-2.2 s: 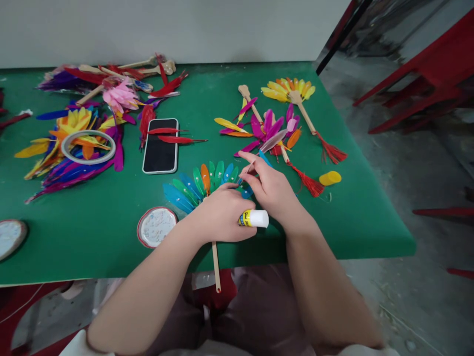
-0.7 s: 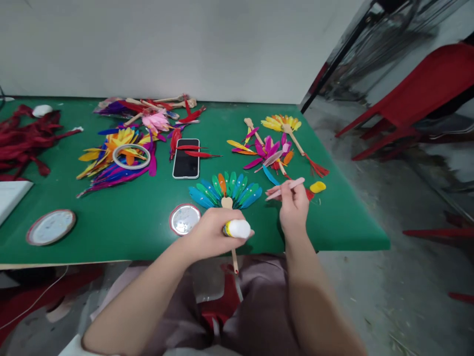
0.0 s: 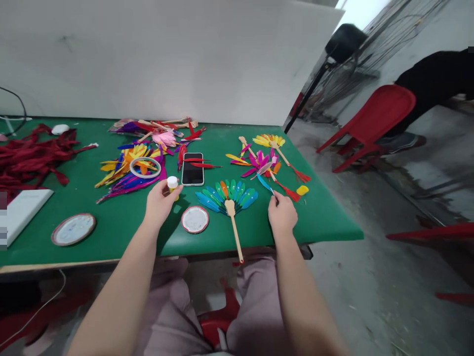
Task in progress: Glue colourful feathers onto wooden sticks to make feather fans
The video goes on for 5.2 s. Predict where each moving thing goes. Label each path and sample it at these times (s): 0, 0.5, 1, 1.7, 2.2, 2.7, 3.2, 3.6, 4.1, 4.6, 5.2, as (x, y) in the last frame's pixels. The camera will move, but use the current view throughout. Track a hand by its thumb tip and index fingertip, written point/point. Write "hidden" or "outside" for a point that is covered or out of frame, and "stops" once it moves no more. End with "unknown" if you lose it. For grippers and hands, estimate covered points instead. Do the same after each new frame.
blue and green feather fan: (230, 202) (230, 202) (229, 201) (245, 186) (245, 186) (251, 192) (251, 192) (242, 185) (243, 179) (253, 176) (331, 145)
left hand: (183, 187)/(179, 181) (182, 189)/(178, 186) (182, 190)/(176, 184) (243, 208)/(240, 207) (254, 203)/(248, 207) (259, 208)/(254, 211) (258, 209)/(253, 211) (252, 202)/(246, 206) (252, 194)/(246, 199) (249, 196)/(253, 199) (253, 204)/(259, 208)
right hand: (275, 198)/(274, 192) (273, 198)/(272, 196) (229, 230)/(238, 235) (246, 219)/(249, 230) (263, 203)/(259, 210) (262, 202)/(260, 208) (260, 202)/(259, 209) (255, 205)/(251, 208) (245, 224)/(245, 225) (255, 222)/(251, 223) (335, 190)/(330, 192)

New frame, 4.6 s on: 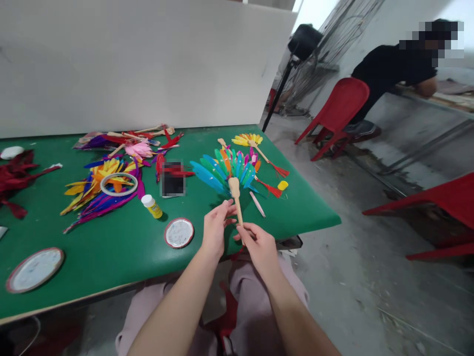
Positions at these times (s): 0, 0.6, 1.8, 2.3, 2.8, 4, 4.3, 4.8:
blue and green feather fan: (232, 179) (300, 138) hidden hidden hidden (257, 142) stops
wooden fan stick with red tassel: (253, 171) (253, 171) (253, 171) (253, 171) (253, 171) (257, 170) (260, 160) (237, 185)
left hand: (228, 201)/(234, 202) (233, 208)/(241, 211) (252, 213)/(258, 222) (253, 213)/(258, 223) (254, 213)/(259, 223) (251, 222)/(259, 230) (246, 222)/(254, 230) (215, 196)/(216, 185)
right hand: (238, 226)/(235, 227) (309, 182)/(305, 184) unknown

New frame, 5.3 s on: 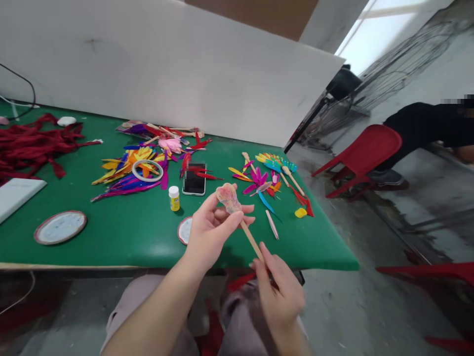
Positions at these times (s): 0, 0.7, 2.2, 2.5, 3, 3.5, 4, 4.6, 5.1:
wooden fan stick with red tassel: (246, 229) (249, 221) (232, 197) (232, 195) (237, 197) (247, 204) stops
wooden fan stick with red tassel: (252, 167) (252, 167) hidden (284, 134) (253, 215) (252, 219) stops
left hand: (242, 210)/(236, 186) (257, 221)/(254, 211) (249, 220)/(248, 226) (246, 217)/(245, 223) (237, 223)/(238, 223) (243, 231)/(245, 229) (245, 230)/(247, 227) (243, 228)/(243, 222) (243, 225)/(241, 216)
right hand: (257, 259)/(258, 244) (242, 257)/(237, 263) unknown

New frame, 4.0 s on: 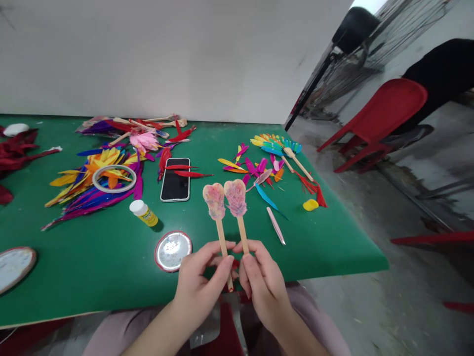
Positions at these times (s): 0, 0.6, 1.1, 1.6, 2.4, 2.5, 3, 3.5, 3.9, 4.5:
wooden fan stick with red tassel: (221, 234) (221, 231) (226, 225) (233, 225) (234, 226) (234, 226) (222, 233) (216, 264) (257, 312) (246, 252)
wooden fan stick with red tassel: (242, 231) (241, 230) (243, 228) (242, 230) (236, 233) (236, 233) (226, 242) (308, 225) (337, 228) (383, 232)
left hand: (232, 255)/(236, 248) (230, 252)/(232, 238) (232, 242)/(231, 227) (235, 247)/(236, 230) (238, 252)/(241, 232) (238, 251)/(240, 231) (227, 236)/(229, 234) (221, 246)/(220, 256) (262, 294)/(254, 301) (242, 235)/(237, 248)
right hand: (242, 251)/(228, 252) (243, 250)/(230, 252) (243, 242)/(234, 250) (243, 244)/(233, 248) (237, 247)/(227, 249) (237, 246)/(227, 249) (230, 255)/(221, 257) (303, 234)/(299, 217) (337, 232)/(328, 221) (385, 247)/(371, 228)

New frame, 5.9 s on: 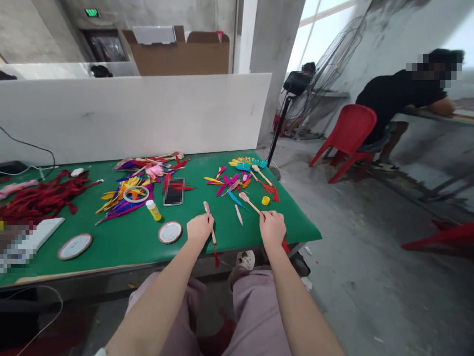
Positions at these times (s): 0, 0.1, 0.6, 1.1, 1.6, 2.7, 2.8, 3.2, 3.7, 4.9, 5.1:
long blue feather: (235, 199) (235, 199) (235, 199) (235, 199) (236, 195) (197, 208) (199, 209) (196, 206) hidden (193, 208) (193, 208)
small round red-rimmed lid: (170, 232) (170, 232) (170, 232) (170, 232) (173, 232) (181, 214) stops
left hand: (212, 224)/(207, 220) (212, 223)/(207, 220) (210, 217)/(209, 223) (192, 228)/(192, 233) (180, 234)/(169, 221) (186, 219)/(185, 207) (186, 219)/(187, 208) (198, 217)/(205, 209) (201, 213)/(208, 211) (201, 214)/(206, 214) (201, 215)/(206, 214)
right hand: (262, 214)/(260, 216) (262, 214)/(261, 215) (256, 214)/(255, 214) (243, 208)/(243, 211) (246, 204)/(245, 205) (212, 210)/(212, 214) (211, 211)/(210, 214) (210, 213)/(208, 214) (214, 213)/(211, 214) stops

